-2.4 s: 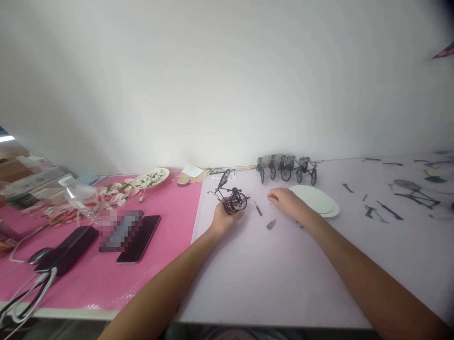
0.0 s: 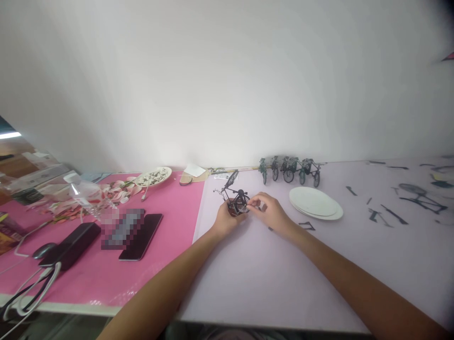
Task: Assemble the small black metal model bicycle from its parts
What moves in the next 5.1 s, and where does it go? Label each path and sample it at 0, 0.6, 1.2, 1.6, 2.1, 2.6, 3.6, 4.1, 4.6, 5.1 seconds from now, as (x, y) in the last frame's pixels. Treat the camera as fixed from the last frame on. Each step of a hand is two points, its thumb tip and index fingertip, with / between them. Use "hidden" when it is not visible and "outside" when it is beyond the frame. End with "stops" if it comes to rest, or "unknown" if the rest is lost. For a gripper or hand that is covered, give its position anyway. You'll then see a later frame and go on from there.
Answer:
left hand: (249, 215)/(240, 203) (250, 216)/(241, 202) (245, 210)/(237, 200) (244, 210)/(238, 201) (243, 206)/(236, 202) (243, 208)/(237, 203) stops
right hand: (249, 206)/(249, 205) (248, 206)/(252, 202) (255, 201)/(258, 200) (258, 206)/(260, 210) (252, 202)/(251, 203) (251, 203)/(249, 204) (250, 204)/(247, 203) (251, 202)/(249, 203) (250, 201)/(258, 210) (253, 206)/(253, 204)

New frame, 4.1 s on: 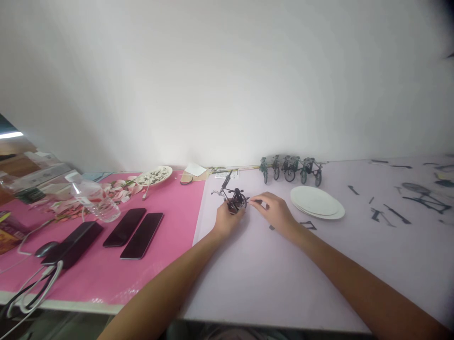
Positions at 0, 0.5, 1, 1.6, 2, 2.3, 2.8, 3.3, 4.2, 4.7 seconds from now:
right hand: (252, 202)/(250, 202) (251, 200)/(259, 209) (254, 205)/(254, 204) (253, 202)/(258, 209) (253, 205)/(255, 206) (254, 204)/(256, 208) (252, 203)/(257, 210) (253, 206)/(255, 206) (253, 204)/(257, 211) (254, 207)/(255, 208)

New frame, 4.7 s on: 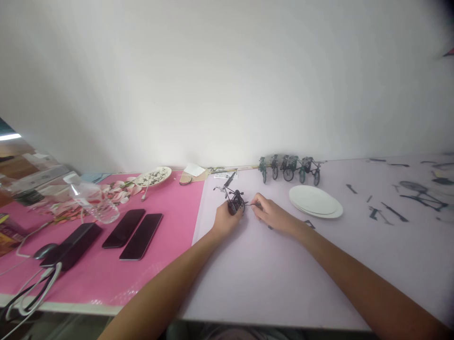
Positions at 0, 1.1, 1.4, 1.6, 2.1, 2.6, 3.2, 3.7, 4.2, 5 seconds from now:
small black metal model bicycle: (232, 195) (232, 195) (232, 196) (232, 195) (232, 195) (234, 195) (233, 195) (233, 193) (238, 190) (243, 194)
small dark screwdriver: (255, 206) (257, 205) (256, 205) (255, 205) (256, 205) (257, 204) (257, 204) (258, 205) (257, 203) (268, 195)
left hand: (243, 208)/(238, 208) (242, 208)/(238, 207) (242, 208)/(237, 207) (241, 208)/(237, 207) (243, 208)/(238, 206) (244, 208)/(239, 205) (244, 206)/(239, 204) (242, 204)/(239, 201) (236, 203)/(236, 197) (231, 200)/(231, 192)
right hand: (253, 206)/(254, 208) (251, 204)/(257, 210) (250, 205)/(254, 207) (251, 205)/(254, 208) (251, 204)/(256, 209) (250, 202)/(260, 210) (250, 202)/(256, 212) (250, 202)/(253, 214) (255, 200)/(251, 205) (259, 193)/(257, 191)

